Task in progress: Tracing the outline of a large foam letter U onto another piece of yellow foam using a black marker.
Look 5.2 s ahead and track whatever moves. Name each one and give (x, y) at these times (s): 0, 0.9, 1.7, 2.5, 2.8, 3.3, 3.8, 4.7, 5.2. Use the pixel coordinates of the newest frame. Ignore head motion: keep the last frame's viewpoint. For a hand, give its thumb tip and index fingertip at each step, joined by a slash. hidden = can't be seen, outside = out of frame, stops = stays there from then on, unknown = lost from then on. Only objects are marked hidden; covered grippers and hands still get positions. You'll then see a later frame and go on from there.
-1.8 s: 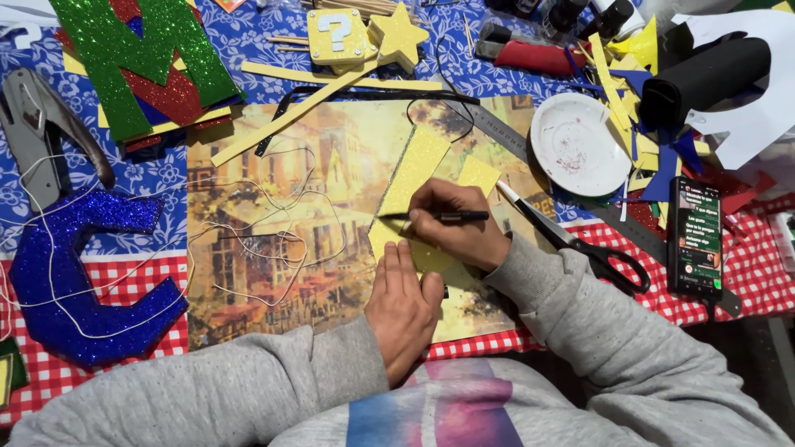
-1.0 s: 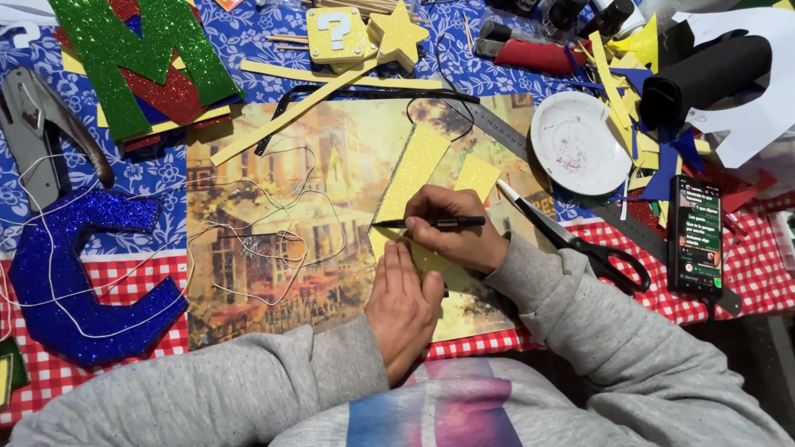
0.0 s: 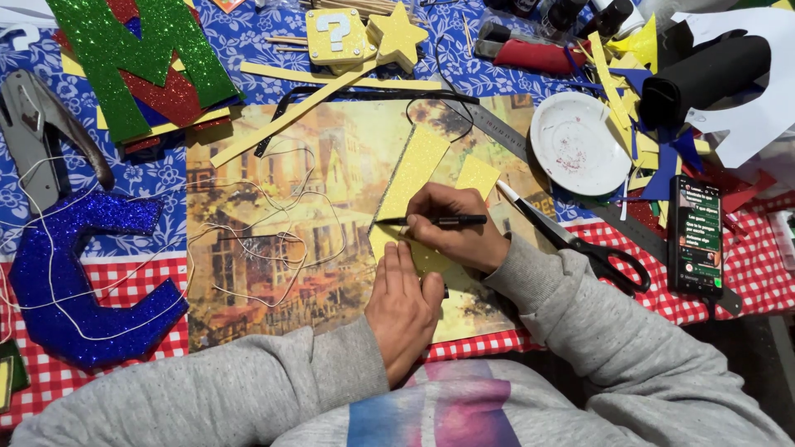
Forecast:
black marker: (431, 221) (506, 154) (514, 213) (499, 207) (500, 205) (499, 209) (499, 208) (496, 220) (495, 218)
yellow foam letter U: (425, 205) (417, 236) (371, 228) (360, 219) stops
small black marker cap: (445, 293) (448, 253) (417, 262) (402, 243) stops
left hand: (430, 296)/(418, 279) (429, 266)/(432, 235) (418, 293)/(433, 224) (398, 283)/(424, 215) stops
right hand: (413, 224)/(412, 219) (489, 141)/(483, 136) (495, 209)/(489, 203) (476, 208)/(473, 203) (479, 207)/(476, 203) (477, 210)/(475, 206) (478, 208)/(475, 204) (475, 218)/(473, 214) (475, 220)/(472, 216)

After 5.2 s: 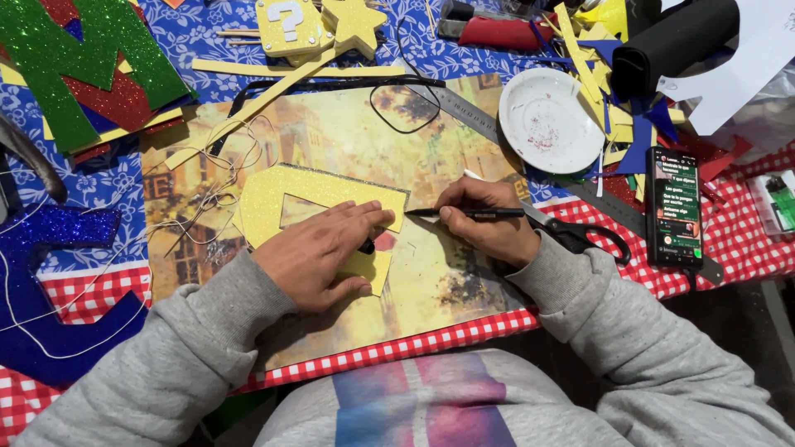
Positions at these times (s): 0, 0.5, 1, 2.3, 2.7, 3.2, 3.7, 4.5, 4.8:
black marker: (466, 212) (463, 218) (461, 222) (462, 226) (463, 218) (468, 207) (466, 214) (460, 225) (458, 229)
right hand: (444, 215)/(442, 211) (444, 219)/(441, 216) (443, 223)/(440, 217) (443, 229)/(439, 224) (442, 224)/(439, 221) (445, 208)/(443, 202) (445, 217)/(442, 215) (440, 231)/(437, 227) (440, 232)/(437, 226)

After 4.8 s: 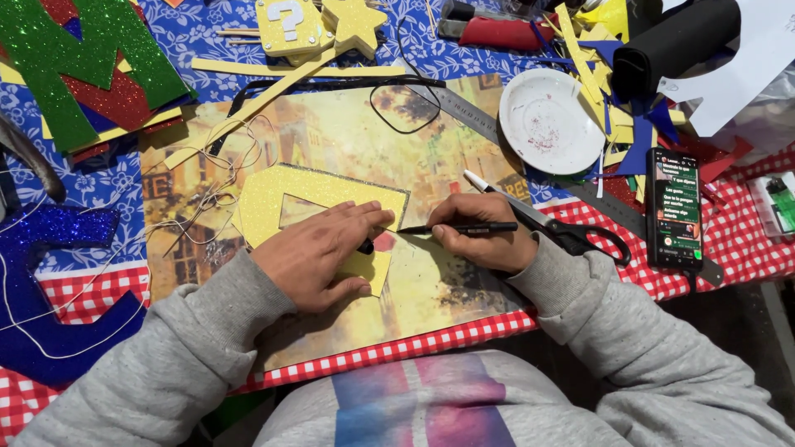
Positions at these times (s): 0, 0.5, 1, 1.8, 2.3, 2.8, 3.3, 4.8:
black marker: (458, 228) (458, 227) (468, 218) (512, 183) (508, 185) (410, 222) (400, 244) (420, 206)
yellow foam letter U: (320, 223) (320, 223) (320, 223) (354, 227) (368, 232) (372, 218) stops
small black marker cap: (366, 247) (366, 246) (367, 247) (354, 252) (350, 330) (386, 308) stops
left hand: (366, 289)/(389, 215) (367, 289)/(389, 213) (367, 288)/(388, 213) (363, 293)/(343, 253) (339, 339)/(336, 308) (379, 325)/(372, 291) (373, 315)/(369, 285) (368, 313)/(371, 289)
right hand: (440, 231)/(437, 226) (440, 234)/(437, 228) (447, 221)/(444, 219) (493, 169)/(491, 170) (489, 172)/(489, 168) (389, 226)/(389, 216) (382, 251)/(379, 240) (399, 209)/(400, 202)

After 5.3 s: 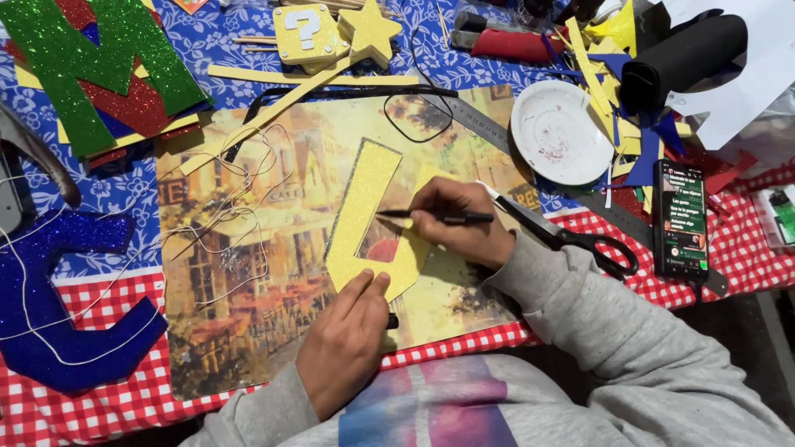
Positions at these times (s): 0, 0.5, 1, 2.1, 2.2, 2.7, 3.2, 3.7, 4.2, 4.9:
black marker: (435, 215) (437, 206) (437, 199) (451, 177) (454, 177) (454, 175) (454, 174) (454, 179) (453, 182) (449, 190)
right hand: (419, 218)/(420, 212) (416, 210)/(418, 205) (420, 198)/(422, 194) (431, 171)/(434, 171) (431, 170)/(433, 171) (432, 169)/(434, 170) (432, 168)/(434, 170) (431, 175)/(433, 175) (433, 176)/(436, 176) (428, 185)/(430, 183)

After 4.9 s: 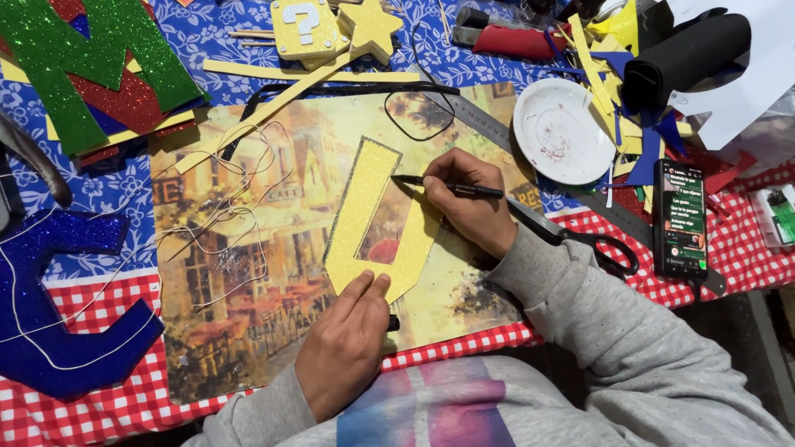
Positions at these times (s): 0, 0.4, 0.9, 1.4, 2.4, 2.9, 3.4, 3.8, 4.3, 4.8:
black marker: (448, 186) (446, 190) (443, 196) (443, 185) (500, 190) (464, 213) (431, 247) (436, 245) (429, 260) (427, 261)
yellow foam letter U: (383, 226) (383, 226) (383, 226) (371, 223) (355, 174) (354, 199) (366, 197) stops
small black marker cap: (394, 323) (395, 323) (395, 322) (405, 300) (389, 276) (410, 319) (439, 309) stops
left hand: (382, 340)/(379, 300) (381, 338)/(380, 299) (381, 338)/(380, 298) (387, 308)/(388, 277) (401, 297)/(372, 262) (417, 333)/(392, 311) (451, 330)/(417, 296) (444, 333)/(416, 298) (435, 338)/(413, 304) (436, 339)/(416, 304)
right hand: (428, 181)/(430, 179) (427, 186)/(428, 183) (423, 193)/(425, 189) (427, 188)/(418, 174) (493, 197)/(468, 182) (447, 211)/(440, 195) (414, 249)/(411, 239) (415, 254)/(413, 242) (410, 266)/(405, 253) (408, 271)/(402, 257)

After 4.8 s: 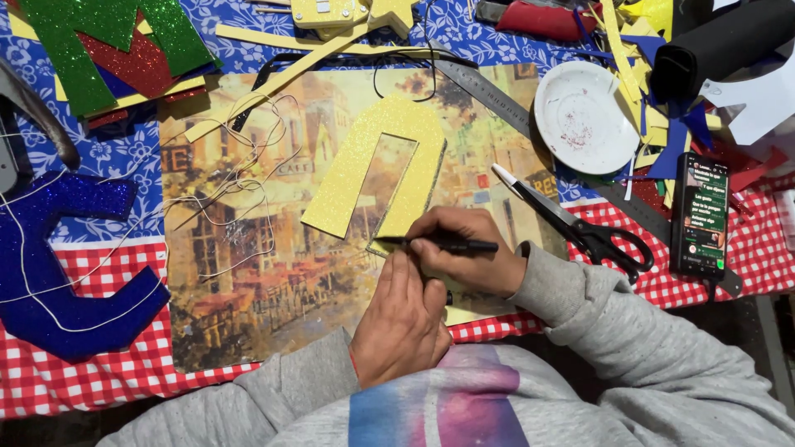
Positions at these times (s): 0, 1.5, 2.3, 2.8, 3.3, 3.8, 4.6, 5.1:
black marker: (437, 243) (453, 236) (456, 227) (462, 212) (467, 200) (472, 192) (477, 183) (479, 178)
yellow foam letter U: (381, 175) (381, 196) stops
right hand: (418, 252)/(412, 239) (433, 238)/(431, 228) (438, 229)/(437, 220) (444, 210)/(443, 202) (450, 196)/(448, 189) (452, 187)/(452, 184) (457, 177)/(457, 174) (458, 172)/(458, 172)

